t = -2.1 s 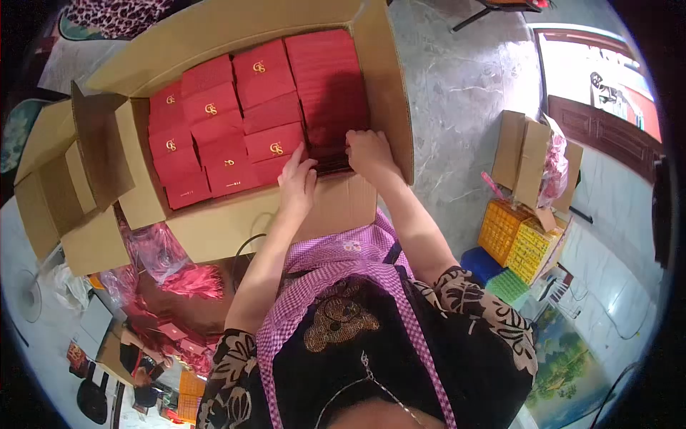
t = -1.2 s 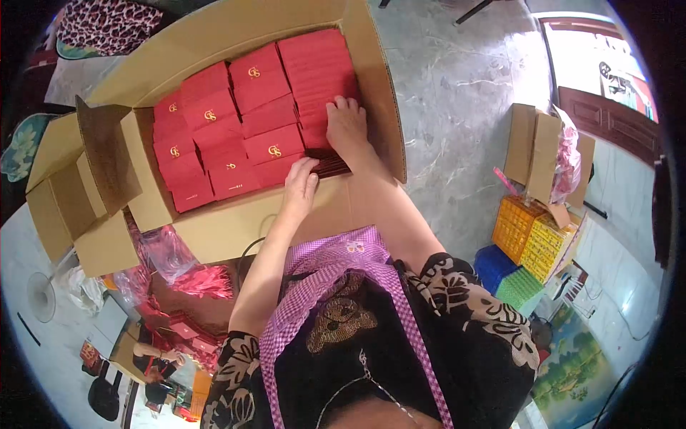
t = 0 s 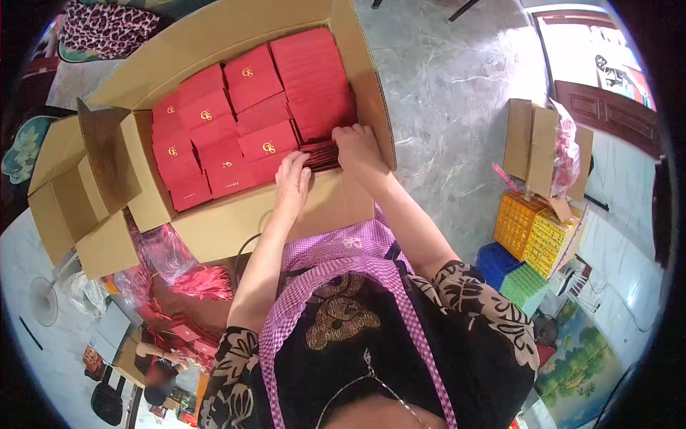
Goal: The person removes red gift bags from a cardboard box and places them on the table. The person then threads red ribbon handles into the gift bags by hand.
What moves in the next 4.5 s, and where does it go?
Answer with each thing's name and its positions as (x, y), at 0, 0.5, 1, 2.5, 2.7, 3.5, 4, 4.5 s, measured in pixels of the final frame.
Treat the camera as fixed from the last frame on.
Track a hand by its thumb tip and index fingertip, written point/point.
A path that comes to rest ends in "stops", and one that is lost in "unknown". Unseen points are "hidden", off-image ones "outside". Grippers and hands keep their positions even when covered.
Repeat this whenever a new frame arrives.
stack of red gift bags: (320, 156) (324, 155) (326, 153) (319, 150) (314, 150) (327, 136) (249, 207) (228, 290)
left hand: (308, 169)/(305, 155) (321, 170)/(313, 144) (322, 169)/(313, 143) (319, 167)/(304, 138) (312, 168)/(289, 141) (303, 179)/(288, 157) (201, 211)/(227, 184) (217, 302)/(200, 273)
right hand: (341, 141)/(337, 140) (337, 135)/(330, 130) (329, 109)/(323, 98) (326, 152)/(325, 127) (336, 162)/(324, 129) (339, 132)/(328, 111) (279, 215)/(263, 218) (244, 308)/(212, 224)

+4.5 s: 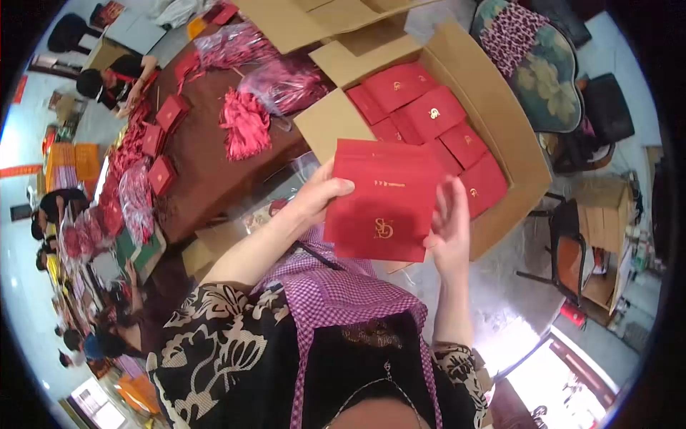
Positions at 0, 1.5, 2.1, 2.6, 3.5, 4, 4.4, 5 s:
stack of red gift bags: (384, 202) (264, 158) (197, 104) (178, 154) (172, 145) (187, 136) stops
stack of red gift bags: (415, 180) (415, 180) (415, 180) (415, 180) (415, 180) (415, 180) (415, 180) (393, 171)
left hand: (351, 185)/(361, 154) (237, 157)/(254, 137) (171, 111)/(182, 106) (175, 160)/(179, 157) (169, 146)/(175, 152) (207, 149)/(212, 151) (274, 96)/(277, 99) (403, 141)/(405, 140)
right hand: (428, 240)/(454, 180) (245, 130)/(254, 112) (219, 50)/(224, 58) (267, 121)/(271, 125) (279, 119)/(281, 122) (299, 132)/(295, 131) (433, 159)/(440, 156) (418, 167)/(419, 165)

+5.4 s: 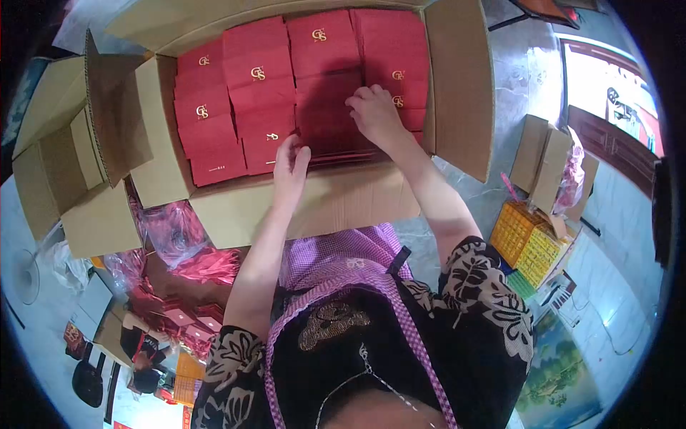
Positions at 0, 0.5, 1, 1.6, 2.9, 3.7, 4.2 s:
stack of red gift bags: (337, 154) (329, 156) (325, 158) (328, 153) (328, 163) (320, 161) (315, 171)
left hand: (304, 148)/(296, 136) (300, 157)/(284, 136) (306, 166)/(296, 146) (304, 165)/(290, 151) (306, 178)/(303, 171) (280, 190)/(282, 189) (277, 190)/(280, 191)
right hand: (355, 114)/(350, 103) (357, 141)/(352, 134) (357, 154)/(354, 148) (360, 120)/(358, 116) (343, 117)/(341, 110) (392, 89)/(392, 78) (390, 107)/(391, 98)

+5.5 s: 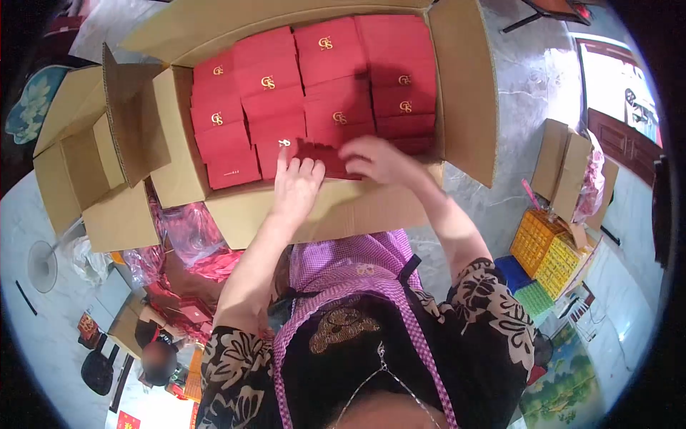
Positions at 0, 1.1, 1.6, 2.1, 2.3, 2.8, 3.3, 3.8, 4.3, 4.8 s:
right hand: (351, 171)/(343, 159) (350, 114)/(352, 110) (343, 169)/(337, 159) (361, 93)/(358, 85) (398, 77)/(393, 67) (411, 111)/(410, 102) (409, 90)/(408, 81) (419, 121)/(415, 110) (338, 157)/(335, 148) (380, 110)/(381, 99)

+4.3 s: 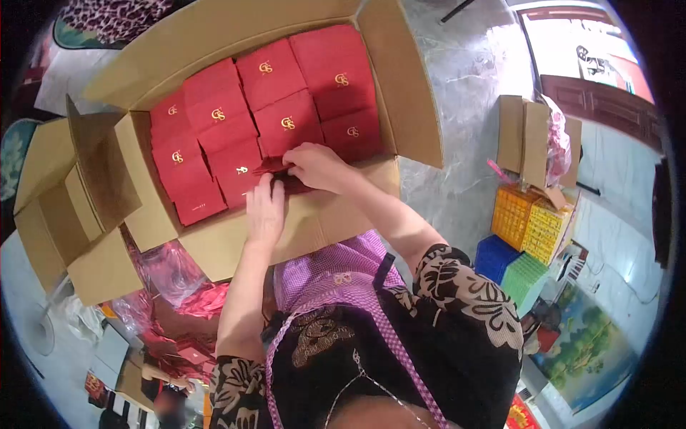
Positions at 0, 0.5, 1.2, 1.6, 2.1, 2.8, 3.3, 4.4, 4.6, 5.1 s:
stack of red gift bags: (284, 175) (292, 176) (294, 176) (295, 178) (291, 179) (291, 180) (291, 178) (266, 184) stops
left hand: (280, 199)/(277, 178) (277, 196)/(278, 175) (281, 196)/(279, 180) (280, 199)/(281, 181) (280, 200)/(282, 182) (281, 200)/(282, 181) (285, 200)/(281, 178) (256, 212)/(238, 202) (235, 208)/(241, 202) (243, 207)/(240, 200)
right hand: (293, 169)/(290, 162) (325, 118)/(324, 108) (340, 81)/(339, 74) (344, 92)/(345, 87) (349, 74)/(344, 70) (342, 64)/(336, 57) (299, 120)/(295, 108) (277, 184)/(270, 156) stops

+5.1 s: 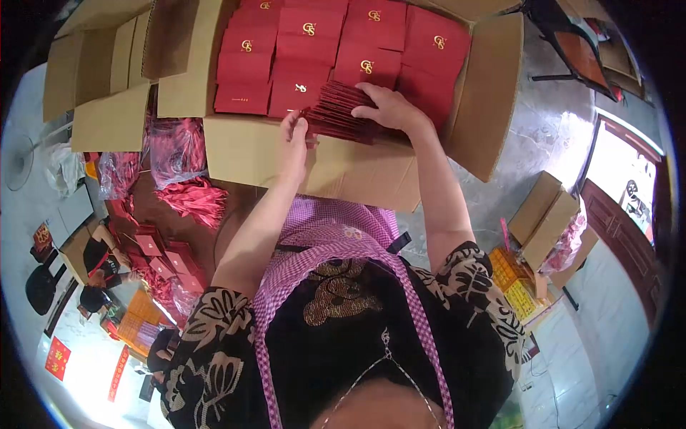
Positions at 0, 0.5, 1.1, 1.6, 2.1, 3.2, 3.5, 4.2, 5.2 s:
stack of red gift bags: (343, 112) (343, 112) (344, 112) (345, 113) (345, 113) (348, 116) (337, 114) (343, 118) (247, 68)
left hand: (302, 119)/(300, 112) (302, 130)/(312, 104) (306, 129)/(312, 95) (307, 129)/(317, 97) (308, 130)/(317, 99) (319, 120)/(314, 116) (316, 111)/(313, 111) (170, 213)/(172, 207) (295, 305)/(300, 297)
right hand: (353, 113)/(359, 86) (355, 108)/(360, 87) (356, 111)/(358, 89) (356, 114)/(358, 89) (355, 112)/(359, 88) (356, 101)/(360, 91) (348, 133)/(351, 100) (358, 131)/(365, 98) (252, 70)/(249, 44)

